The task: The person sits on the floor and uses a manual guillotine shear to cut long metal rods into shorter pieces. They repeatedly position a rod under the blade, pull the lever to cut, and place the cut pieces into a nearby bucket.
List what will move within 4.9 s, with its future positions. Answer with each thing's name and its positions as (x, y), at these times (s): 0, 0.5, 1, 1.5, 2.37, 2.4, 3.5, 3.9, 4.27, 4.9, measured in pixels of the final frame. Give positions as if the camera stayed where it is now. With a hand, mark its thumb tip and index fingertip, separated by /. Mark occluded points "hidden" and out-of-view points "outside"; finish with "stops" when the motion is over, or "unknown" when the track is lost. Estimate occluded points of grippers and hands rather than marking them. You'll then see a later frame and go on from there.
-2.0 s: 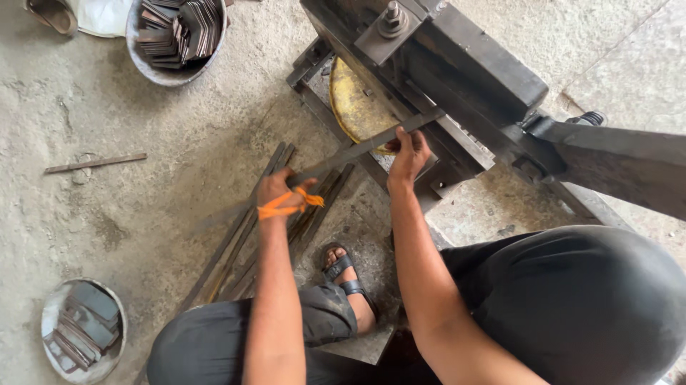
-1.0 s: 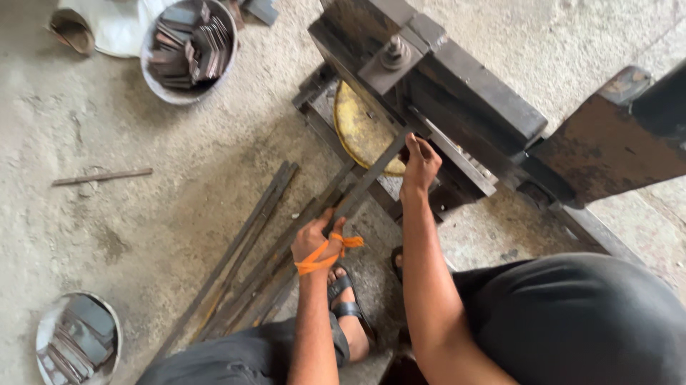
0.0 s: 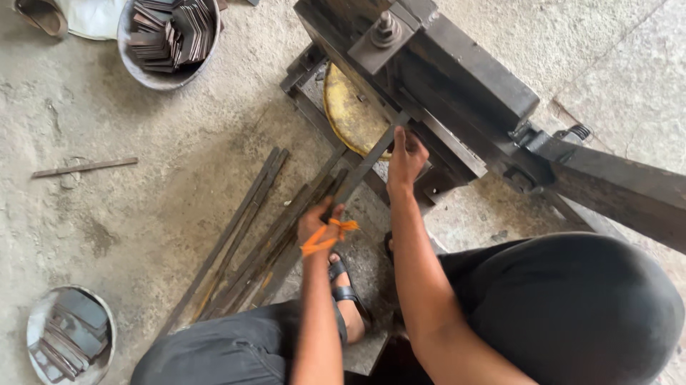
flat dark metal strip with chalk marks: (334, 203) (296, 142) (293, 128) (287, 124) (283, 121) (280, 121) (320, 201) (331, 196) (338, 193) (337, 195)
left hand: (346, 211)/(331, 204) (308, 150)/(299, 138) (319, 135)/(310, 120) (320, 129)/(311, 118) (319, 127)/(308, 114) (318, 127)/(308, 113) (316, 220)/(296, 214) (318, 218)/(302, 210) (334, 211)/(316, 203) (337, 211)/(320, 204)
right hand: (400, 129)/(396, 132) (398, 131)/(394, 132) (389, 124)/(391, 121) (391, 122)/(392, 119) (391, 119)/(392, 118) (391, 119)/(393, 118) (387, 129)/(389, 126) (400, 125)/(400, 123) (406, 124)/(397, 115) (405, 122)/(394, 117)

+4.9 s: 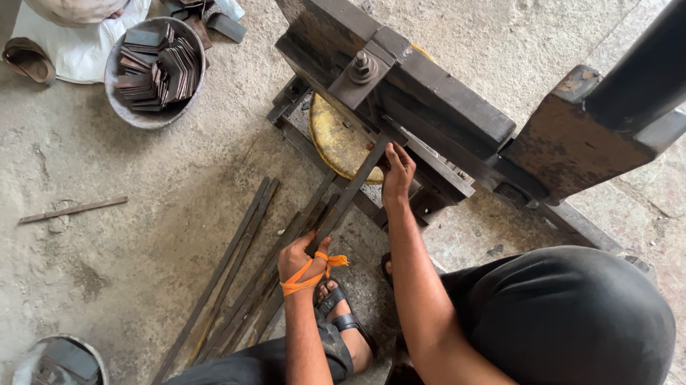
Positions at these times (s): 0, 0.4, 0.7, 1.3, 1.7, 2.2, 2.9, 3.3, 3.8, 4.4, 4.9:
flat dark metal strip with chalk marks: (330, 221) (328, 220) (321, 220) (327, 209) (315, 170) (296, 143) (291, 149) (283, 148) (281, 150) (287, 152) (329, 187)
left hand: (331, 238)/(313, 231) (329, 236)/(311, 230) (323, 236)/(305, 227) (317, 226)/(305, 216) (304, 184)/(296, 172) (307, 154)/(296, 141) (305, 158)/(291, 144) (303, 155)/(287, 143) (301, 156)/(285, 143) (288, 166)/(268, 160) (300, 207)/(283, 202)
right hand: (391, 145)/(380, 141) (390, 144)/(379, 138) (391, 137)/(384, 147) (391, 153)/(382, 152) (398, 162)/(393, 157) (388, 145)/(386, 143) (386, 144)/(385, 143) (386, 145)/(383, 144) (357, 142)/(356, 141) (354, 144)/(353, 144) (375, 168)/(376, 167)

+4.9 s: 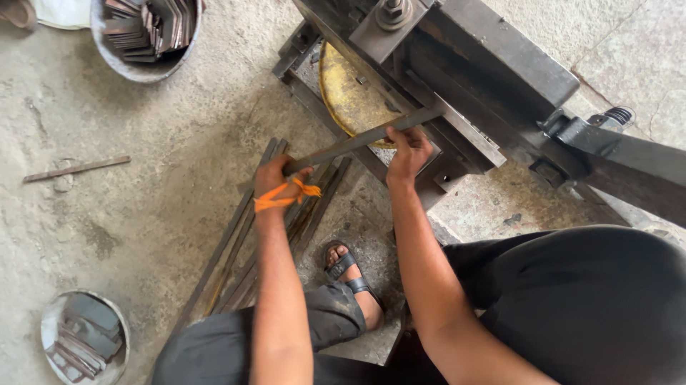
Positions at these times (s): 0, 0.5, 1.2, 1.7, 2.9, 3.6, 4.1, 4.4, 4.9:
flat dark metal strip with chalk marks: (341, 149) (360, 165) (357, 163) (354, 163) (351, 160) (327, 109) (325, 99) (326, 96) (324, 103)
left hand: (311, 170)/(293, 165) (351, 193)/(330, 185) (353, 185)/(336, 183) (352, 185)/(333, 182) (343, 180)/(327, 173) (332, 121)/(321, 107) (337, 111)/(327, 95) (341, 109)/(328, 92) (338, 113)/(325, 99)
right hand: (391, 129)/(393, 128) (411, 116)/(409, 116) (412, 112)/(408, 108) (408, 110)/(405, 108) (396, 115)/(392, 116) (404, 109)/(402, 103) (410, 102)/(407, 102) (410, 100)/(405, 101) (397, 107)/(402, 98)

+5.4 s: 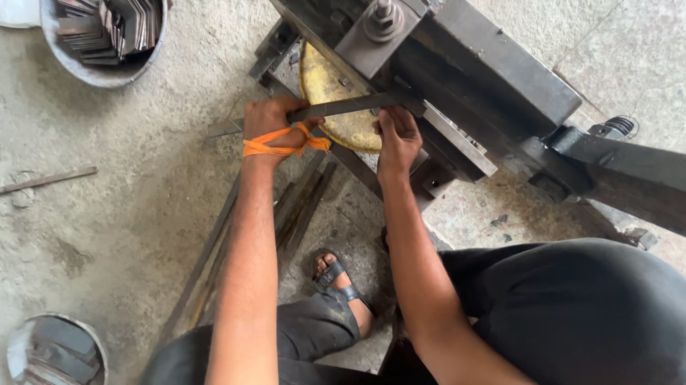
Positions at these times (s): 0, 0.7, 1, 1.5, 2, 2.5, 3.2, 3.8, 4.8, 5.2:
flat dark metal strip with chalk marks: (305, 114) (311, 111) (308, 109) (308, 111) (310, 112) (313, 116) (302, 100) (298, 105) (343, 149) (349, 156)
left hand: (322, 124)/(307, 111) (324, 122)/(310, 108) (325, 118)/(311, 106) (324, 119)/(311, 109) (324, 122)/(311, 110) (325, 123)/(313, 107) (312, 106)/(303, 94) (311, 112)/(287, 111) (314, 183)/(296, 175) (333, 186)/(322, 165)
right hand: (384, 109)/(389, 99) (395, 168)/(431, 163) (564, 294)/outside (646, 280)/outside outside outside (375, 143)/(364, 133) (359, 90)/(356, 89) (393, 116)/(387, 114) (400, 116)/(400, 102)

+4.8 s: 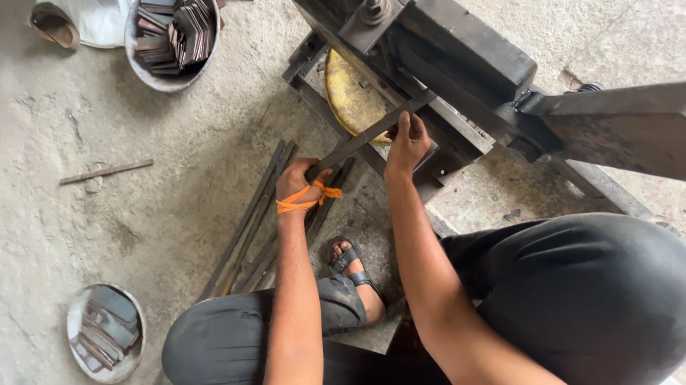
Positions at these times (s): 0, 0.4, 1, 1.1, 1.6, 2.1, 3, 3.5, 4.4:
flat dark metal strip with chalk marks: (359, 141) (363, 146) (365, 152) (365, 151) (361, 150) (362, 150) (372, 140) (359, 100) (355, 93)
left hand: (332, 169)/(316, 163) (348, 172)/(338, 153) (359, 175)/(349, 155) (361, 175)/(350, 156) (356, 172)/(347, 155) (355, 170)/(344, 153) (345, 172)/(336, 153) (328, 113)/(333, 92) (333, 106)/(334, 86)
right hand: (405, 112)/(400, 112) (411, 112)/(412, 101) (410, 104)/(405, 103) (410, 103)/(404, 104) (406, 103)/(401, 101) (394, 108)/(393, 102) (407, 120)/(414, 115) (410, 107)/(413, 105) (401, 99)/(399, 100)

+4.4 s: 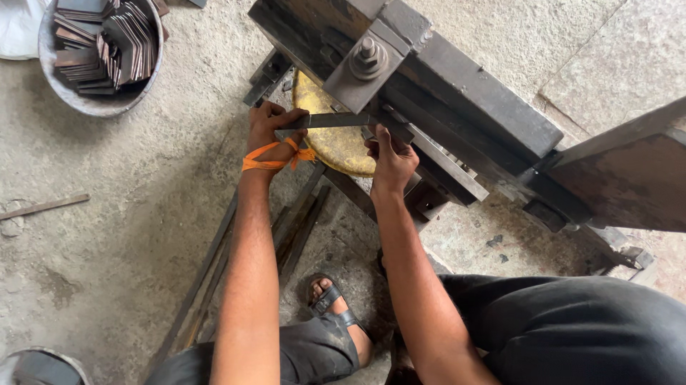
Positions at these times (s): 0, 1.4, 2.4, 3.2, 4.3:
flat dark metal strip with chalk marks: (330, 121) (322, 136) (371, 168) (369, 163) (362, 165)
left hand: (305, 135)/(306, 113) (306, 156)/(299, 135) (359, 202)/(351, 178) (364, 192)/(354, 167) (360, 186)/(347, 163)
right hand: (381, 128)/(378, 127) (348, 135)/(349, 134) (399, 151)/(392, 143) (394, 141)/(388, 138) (384, 149)/(383, 141)

